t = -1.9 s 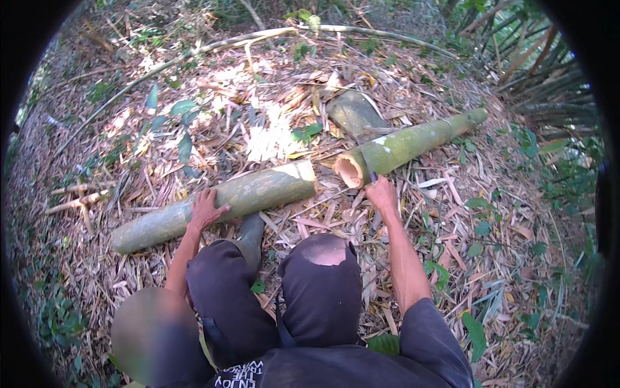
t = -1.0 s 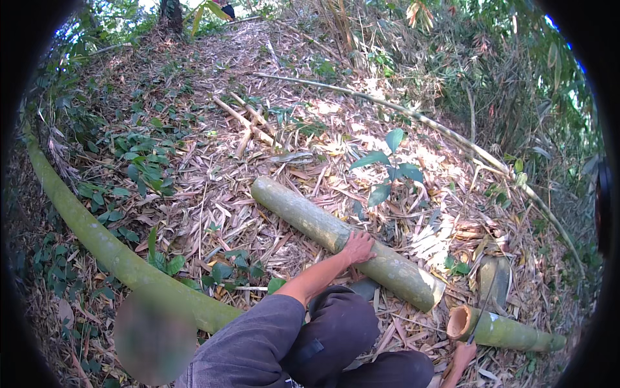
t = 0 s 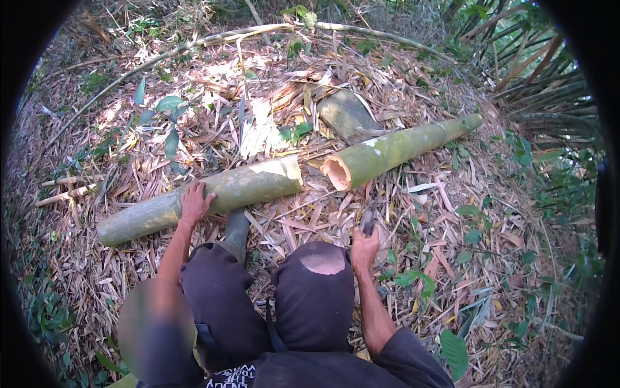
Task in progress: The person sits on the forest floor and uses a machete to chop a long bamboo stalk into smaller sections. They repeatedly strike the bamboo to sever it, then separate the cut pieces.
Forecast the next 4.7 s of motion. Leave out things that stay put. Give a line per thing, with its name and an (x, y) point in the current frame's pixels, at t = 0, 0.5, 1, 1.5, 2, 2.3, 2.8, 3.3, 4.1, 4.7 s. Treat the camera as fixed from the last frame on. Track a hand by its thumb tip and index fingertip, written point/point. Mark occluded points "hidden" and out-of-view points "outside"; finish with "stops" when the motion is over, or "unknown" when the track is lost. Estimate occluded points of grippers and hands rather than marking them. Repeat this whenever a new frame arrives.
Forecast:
short green bamboo section: (201, 198) (206, 198) (182, 203) (209, 191) (175, 199) (164, 210) (138, 206) (146, 216) (88, 270) (74, 255)
machete: (369, 219) (378, 238) (379, 202) (374, 193) stops
left hand: (213, 195)/(203, 183) (216, 194)/(205, 183) (212, 200)/(202, 191) (212, 196)/(203, 184) (212, 189)/(204, 183) (160, 200)/(150, 198) (109, 226)/(97, 234) (102, 237)/(105, 247) (92, 356)/(90, 369) (111, 290)/(93, 290)
right hand: (359, 228)/(366, 226) (369, 245)/(376, 249) (372, 222)/(382, 224) (329, 170)/(345, 152) (290, 161)/(300, 156) (299, 164)/(306, 166) (310, 167)/(310, 173) (312, 155)/(312, 162) (131, 148)/(134, 137) (343, 119)/(347, 112)

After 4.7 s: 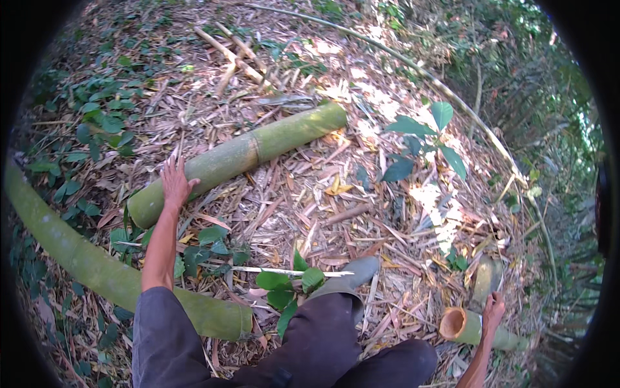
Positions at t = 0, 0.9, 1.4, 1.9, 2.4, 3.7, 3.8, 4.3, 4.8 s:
long green bamboo section: (488, 331) (488, 331) (488, 331) (493, 330) (489, 329) (438, 269) (444, 278) (406, 280) (415, 271)
machete: (442, 347) (442, 347) (446, 344) (438, 334) (435, 337) (438, 337) (443, 346) (448, 348) (455, 361)
left hand: (197, 179)/(180, 157) (287, 215)/(290, 194) (475, 320)/(471, 316) (464, 322)/(460, 315) (462, 324)/(456, 320) (267, 158)/(259, 171) (273, 162)/(265, 175) (260, 157)/(255, 174) (296, 160)/(281, 149)
right hand: (491, 297)/(495, 293) (463, 340)/(470, 337) (419, 348)/(429, 349) (404, 340)/(406, 341) (404, 342)/(403, 342) (421, 344)/(417, 346) (422, 348)/(419, 350) (440, 353)/(435, 355) (453, 375)/(445, 373)

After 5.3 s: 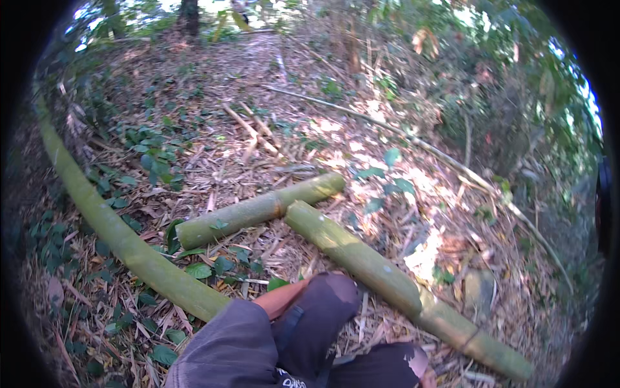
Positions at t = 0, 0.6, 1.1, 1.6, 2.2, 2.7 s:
machete: (448, 355) (437, 343) (429, 331) (441, 355) (428, 374) (417, 358)
left hand: (338, 288)/(337, 276) (309, 295)/(309, 286) (309, 311)/(309, 305) (394, 348)/(401, 345) (377, 336)/(371, 337) (373, 345)/(365, 350)
right hand: (433, 361)/(427, 361) (416, 358)/(415, 361) (411, 350)/(409, 356) (414, 372)/(415, 375) outside outside

